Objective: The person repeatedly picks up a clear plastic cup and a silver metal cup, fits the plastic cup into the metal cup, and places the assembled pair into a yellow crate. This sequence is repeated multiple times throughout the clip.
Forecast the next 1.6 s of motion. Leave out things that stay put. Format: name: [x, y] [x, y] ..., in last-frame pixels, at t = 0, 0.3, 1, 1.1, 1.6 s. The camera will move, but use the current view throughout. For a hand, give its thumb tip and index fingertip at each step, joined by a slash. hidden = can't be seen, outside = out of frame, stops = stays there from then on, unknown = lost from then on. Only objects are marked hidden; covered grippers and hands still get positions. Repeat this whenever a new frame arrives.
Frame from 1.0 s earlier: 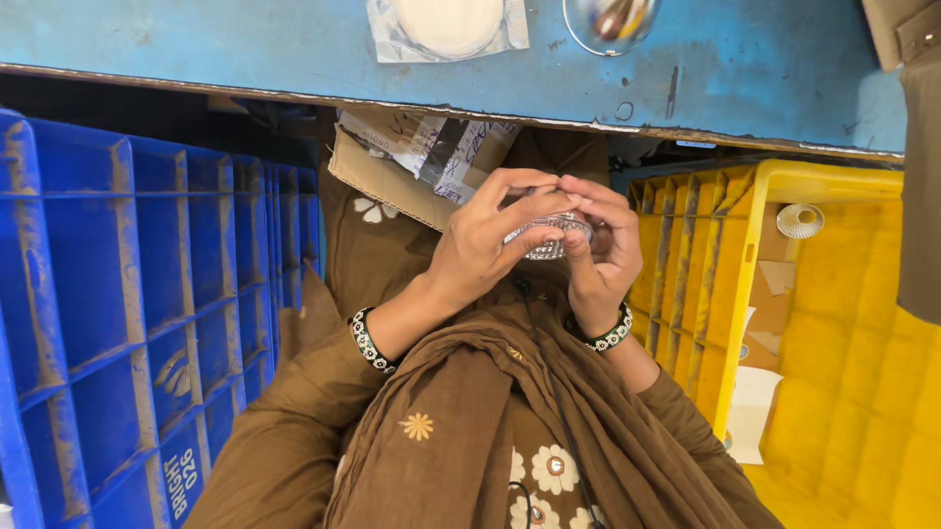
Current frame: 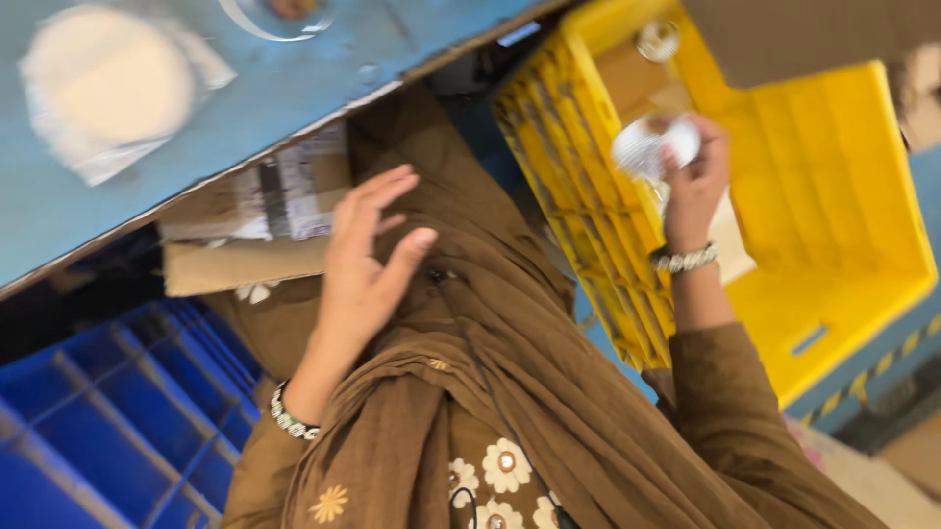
faceted silver cup with clear plastic insert: [654, 147] [665, 209] hidden hidden hidden
left hand: [430, 233]/[412, 180] [416, 235]/[404, 195] [154, 169]/[34, 111] [168, 155]/outside [175, 109]/[33, 1]
right hand: [663, 153]/[683, 129] [655, 215]/[671, 205] [582, 113]/[588, 114] [496, 93]/[503, 85] [256, 9]/outside

